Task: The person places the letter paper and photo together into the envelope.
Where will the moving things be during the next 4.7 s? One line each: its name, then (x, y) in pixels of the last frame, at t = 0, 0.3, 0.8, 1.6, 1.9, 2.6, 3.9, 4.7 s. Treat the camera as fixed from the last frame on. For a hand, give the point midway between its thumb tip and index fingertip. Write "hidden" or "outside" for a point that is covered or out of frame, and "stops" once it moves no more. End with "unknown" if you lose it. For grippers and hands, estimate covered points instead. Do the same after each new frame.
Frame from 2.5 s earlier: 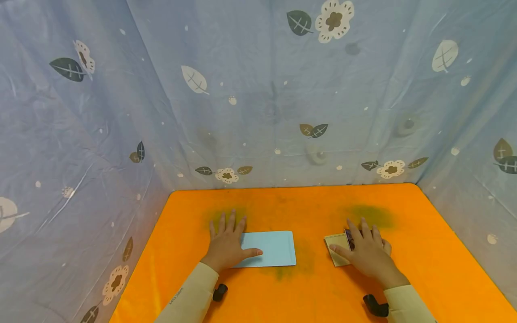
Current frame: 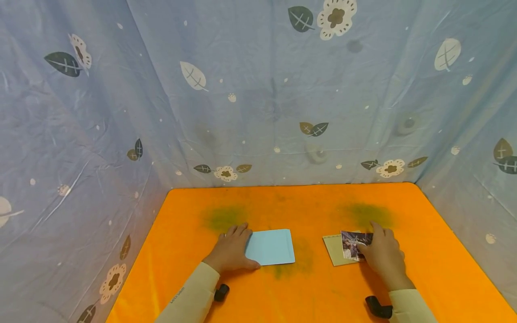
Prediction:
glossy color photo: (360, 246) (361, 247) (361, 249) (360, 250) (359, 250) (355, 247) (336, 240) (328, 239)
right hand: (369, 235) (374, 236) (378, 238) (375, 239) (374, 239) (373, 237) (357, 232) (349, 232)

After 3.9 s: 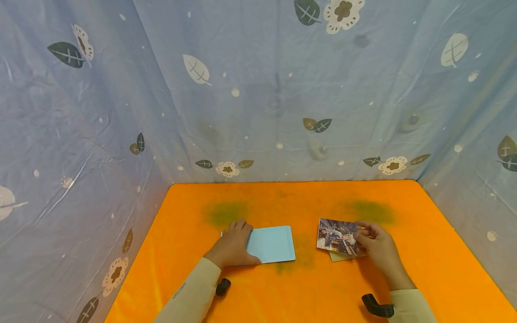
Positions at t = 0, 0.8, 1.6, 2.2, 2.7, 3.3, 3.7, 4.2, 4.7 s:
glossy color photo: (338, 237) (331, 236) (322, 239) (317, 241) (314, 245) (312, 245) (309, 247) stops
right hand: (359, 229) (351, 228) (342, 231) (336, 232) (332, 236) (330, 236) (328, 238) stops

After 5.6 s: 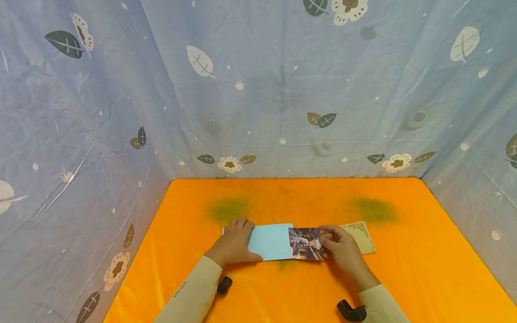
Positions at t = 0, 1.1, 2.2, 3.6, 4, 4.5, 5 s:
right hand: (323, 235) (324, 238) (316, 242) (309, 245) (307, 248) (305, 251) (304, 251)

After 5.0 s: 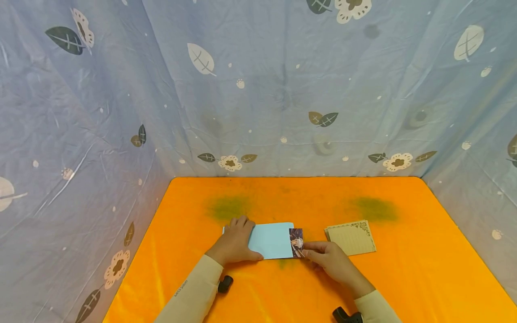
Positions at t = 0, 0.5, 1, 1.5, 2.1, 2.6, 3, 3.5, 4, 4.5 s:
right hand: (305, 251) (303, 250) (300, 249) (297, 250) (292, 251) (292, 247) (293, 247) (298, 244) (313, 235) (324, 231)

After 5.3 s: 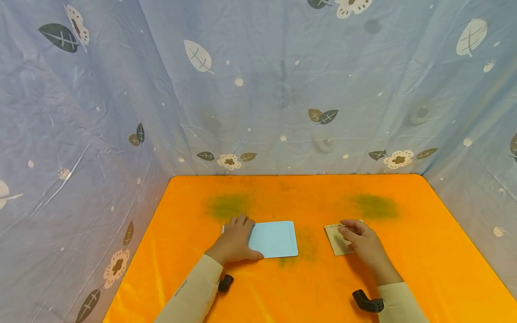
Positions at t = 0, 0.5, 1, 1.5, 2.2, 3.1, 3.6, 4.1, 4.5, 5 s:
folded tan letter paper: (344, 239) (344, 239) (344, 239) (350, 238) (346, 239) (333, 246) (332, 251) (331, 254) (331, 255) (337, 248)
right hand: (342, 225) (351, 224) (363, 225) (370, 222) (369, 223) (356, 230) (351, 235) (348, 243) (348, 246) (353, 238)

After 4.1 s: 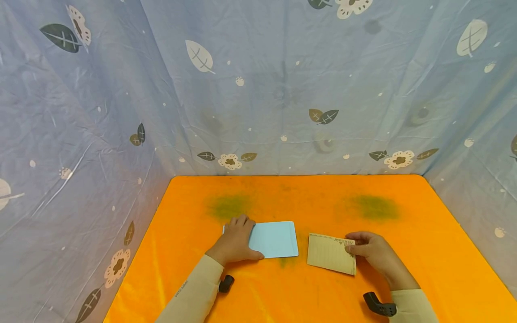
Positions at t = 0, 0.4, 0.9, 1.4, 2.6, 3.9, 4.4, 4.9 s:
folded tan letter paper: (331, 254) (331, 254) (337, 247) (335, 246) (330, 241) (321, 233) (318, 233) (314, 235)
right hand: (348, 243) (349, 246) (354, 239) (356, 234) (353, 235) (344, 228) (341, 228) (337, 230)

